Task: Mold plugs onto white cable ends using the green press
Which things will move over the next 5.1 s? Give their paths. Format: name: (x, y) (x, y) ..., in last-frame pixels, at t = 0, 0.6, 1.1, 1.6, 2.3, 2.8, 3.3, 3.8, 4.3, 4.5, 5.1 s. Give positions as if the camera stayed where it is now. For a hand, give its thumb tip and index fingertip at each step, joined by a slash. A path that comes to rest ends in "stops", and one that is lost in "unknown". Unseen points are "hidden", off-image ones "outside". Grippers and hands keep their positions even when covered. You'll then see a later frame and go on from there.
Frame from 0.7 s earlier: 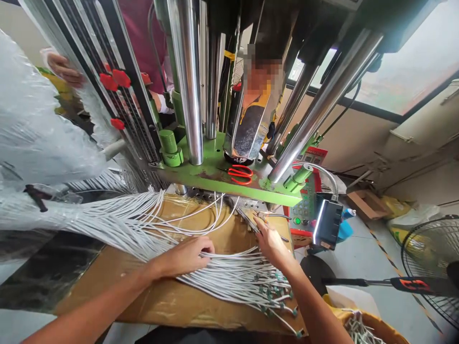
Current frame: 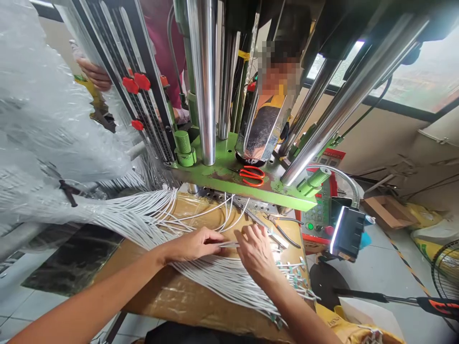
long metal mold insert bar: (258, 224) (258, 224) (258, 224) (259, 225) (247, 247) stops
bunch of white cables with green-tipped ends: (221, 245) (217, 291) (207, 289) (199, 283) (209, 278) (178, 281) (177, 281) (174, 283) (197, 288) (197, 287) (200, 285)
left hand: (226, 249)/(227, 250) (230, 298)/(222, 316) (225, 273)/(230, 283) (225, 259)/(226, 256) (237, 270)/(240, 272) (235, 280)/(247, 281) (232, 279)/(245, 280) (238, 275)/(247, 274) (236, 248)/(238, 244) (236, 255)/(243, 255) (233, 260)/(243, 263)
right hand: (239, 245)/(237, 236) (249, 274)/(240, 275) (242, 261)/(236, 238) (274, 238)/(270, 233) (245, 269)/(248, 250) (250, 275)/(249, 248) (249, 274)/(249, 247) (248, 275)/(247, 249) (243, 271)/(251, 252) (241, 271)/(248, 249) (241, 273)/(249, 248)

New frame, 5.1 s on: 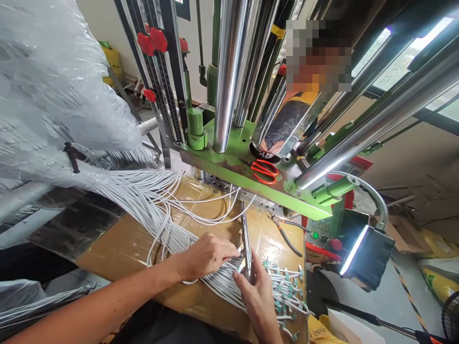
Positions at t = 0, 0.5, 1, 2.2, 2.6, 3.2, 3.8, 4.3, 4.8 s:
long metal mold insert bar: (247, 247) (247, 244) (247, 246) (253, 245) (249, 243) (253, 244) (258, 246) stops
bunch of white cables with green-tipped ends: (191, 275) (188, 279) (197, 269) (187, 271) (187, 271) (187, 271) (215, 270) stops
left hand: (229, 256)/(239, 260) (235, 247)/(243, 245) (234, 236)/(239, 237) (199, 201)/(190, 184) (211, 200)/(209, 200) (243, 281)/(249, 281) (244, 231)/(246, 234) (243, 236)/(246, 238) (244, 237)/(242, 239)

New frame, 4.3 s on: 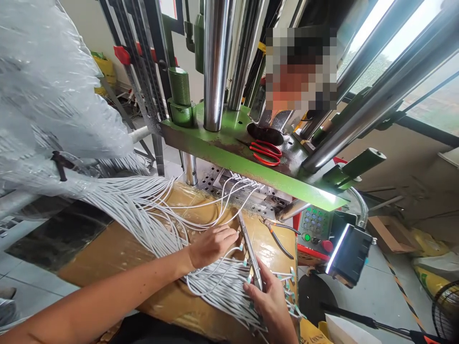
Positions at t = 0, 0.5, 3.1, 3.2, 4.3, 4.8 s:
long metal mold insert bar: (250, 250) (250, 252) (251, 261) stops
long metal mold insert bar: (246, 182) (246, 182) (246, 195) (247, 203) (257, 242) (261, 240)
bunch of white cables with molded plugs: (224, 205) (224, 205) (221, 196) (223, 208) (221, 261) (153, 192)
left hand: (235, 240)/(238, 242) (235, 242)/(234, 244) (222, 194)/(226, 201) (221, 206)/(225, 212) (226, 267)/(223, 284) (147, 182)/(152, 189)
right hand: (245, 282)/(249, 256) (244, 285)/(248, 256) (261, 210)/(262, 222) (266, 224)/(265, 236) (277, 275)/(272, 280) unknown

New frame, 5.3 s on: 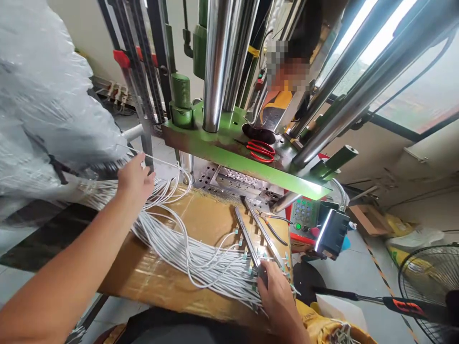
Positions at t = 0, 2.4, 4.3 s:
bunch of white cables with green-tipped ends: (209, 266) (220, 207) (217, 206)
bunch of white cables with molded plugs: (165, 177) (175, 185) (175, 185)
left hand: (151, 148)/(150, 150) (236, 178)/(235, 178) (224, 177)/(227, 178)
right hand: (264, 277)/(258, 265) (247, 183)/(244, 182) (249, 187)/(241, 179)

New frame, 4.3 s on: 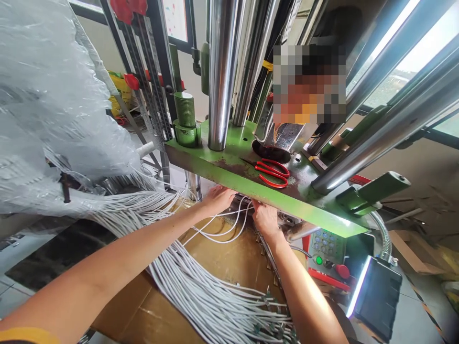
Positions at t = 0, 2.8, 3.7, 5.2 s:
bunch of white cables with green-tipped ends: hidden hidden (234, 288) outside
left hand: (232, 196)/(235, 196) outside (230, 290)/(233, 288) outside
right hand: (259, 207)/(250, 198) outside (252, 306)/(246, 290) unknown

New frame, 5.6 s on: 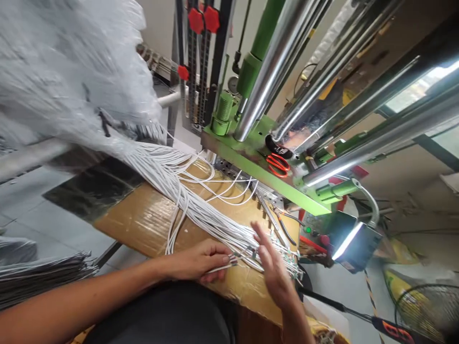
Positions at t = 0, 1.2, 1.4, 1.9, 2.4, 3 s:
long metal mold insert bar: (273, 223) (258, 223) stops
bunch of white cables with green-tipped ends: (215, 265) (177, 228) (179, 227) (182, 231) (187, 245) (188, 242)
left hand: (235, 259)/(230, 273) (236, 249)/(244, 252) (238, 248)/(245, 253) (242, 245)/(248, 248) (241, 235)/(250, 237) (242, 233)/(251, 235)

